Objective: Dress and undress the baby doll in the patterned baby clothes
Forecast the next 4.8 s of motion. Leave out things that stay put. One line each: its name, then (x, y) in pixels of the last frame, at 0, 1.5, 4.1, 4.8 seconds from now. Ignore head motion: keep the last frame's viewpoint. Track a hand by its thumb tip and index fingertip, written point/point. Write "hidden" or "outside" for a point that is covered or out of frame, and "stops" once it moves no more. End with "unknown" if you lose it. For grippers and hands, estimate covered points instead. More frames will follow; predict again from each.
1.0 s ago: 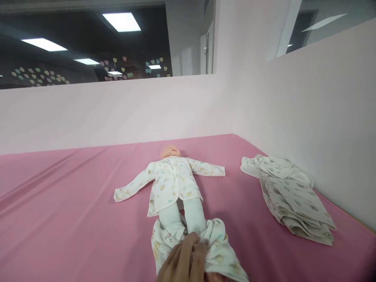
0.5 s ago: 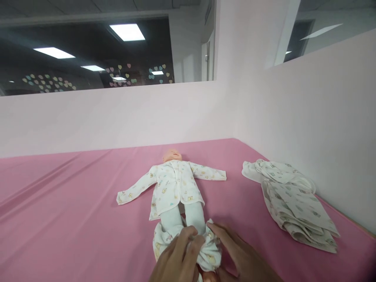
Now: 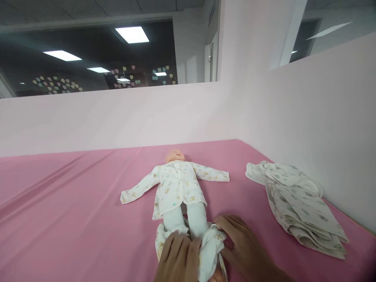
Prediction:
patterned baby shirt: (178, 184) (178, 184) (178, 168) (177, 167)
patterned baby pants: (199, 249) (190, 240) (191, 231) (191, 231)
right hand: (221, 237)/(219, 238) (183, 228)/(177, 215) (198, 182)/(196, 186) (199, 167)/(203, 177)

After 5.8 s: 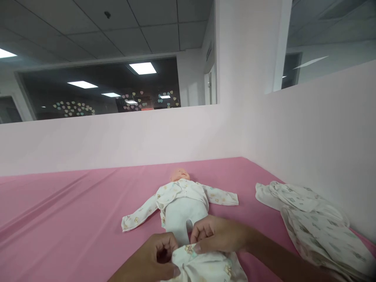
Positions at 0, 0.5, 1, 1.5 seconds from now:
patterned baby pants: (204, 266) (198, 262) (197, 245) (195, 244)
left hand: (180, 268)/(172, 260) (165, 248)/(148, 256) (169, 218)/(159, 231) (160, 195)/(168, 196)

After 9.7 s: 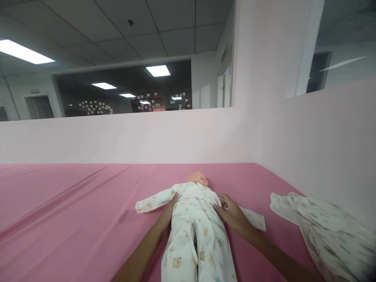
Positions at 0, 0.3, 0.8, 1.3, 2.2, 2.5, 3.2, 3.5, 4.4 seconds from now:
patterned baby shirt: (195, 191) (196, 194) (194, 201) (193, 204) (194, 203) (196, 204) (197, 209) (196, 211) (195, 212)
patterned baby pants: (197, 241) (203, 256) stops
left hand: (181, 194)/(188, 203) (181, 198)/(179, 202) (165, 209)/(165, 214) (166, 236)/(164, 241) (174, 217)/(179, 216) (190, 232)/(185, 246) (196, 184)/(192, 188) (195, 186)/(191, 189) (196, 192)/(190, 191)
right hand: (216, 202)/(215, 194) (216, 204)/(212, 206) (225, 218)/(218, 213) (228, 243)/(232, 256) (203, 221)/(202, 230) (196, 238)/(199, 247) (224, 232)/(221, 236) stops

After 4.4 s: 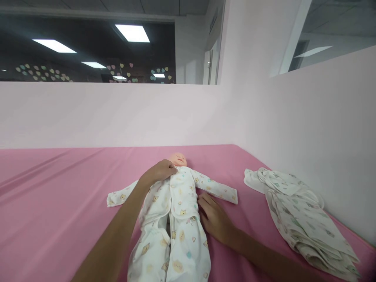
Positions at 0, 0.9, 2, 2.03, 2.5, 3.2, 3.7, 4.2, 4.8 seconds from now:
left hand: (175, 172)/(168, 172) (172, 176)/(174, 170) (170, 174)/(174, 176) (170, 174)/(173, 177) (177, 179)/(181, 174) (170, 173)/(177, 170) (169, 172)/(175, 167) (173, 175)/(179, 170) (173, 188)/(165, 181)

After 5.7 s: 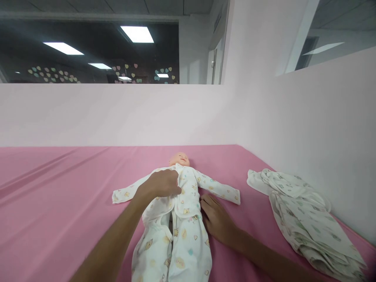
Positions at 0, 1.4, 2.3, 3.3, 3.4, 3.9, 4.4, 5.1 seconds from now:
baby doll with white cloth body: (177, 197) (177, 197) (177, 197) (177, 197) (177, 197) (177, 197) (169, 192) (168, 191)
patterned baby shirt: (180, 193) (183, 192) (183, 183) (181, 180) (181, 180) (211, 189) (205, 183) (148, 196)
left hand: (174, 191)/(170, 182) (176, 200)/(168, 193) (178, 173)/(180, 177) (177, 178)/(172, 181) (174, 175)/(170, 179) (132, 177)/(130, 181) (154, 175)/(149, 177) (126, 186)/(127, 189)
right hand: (202, 210)/(199, 213) (205, 214)/(200, 215) (199, 183)/(198, 184) (188, 169)/(188, 171) (191, 167)/(190, 169) (230, 178)/(229, 180) (166, 172)/(165, 165) (155, 182)/(155, 170)

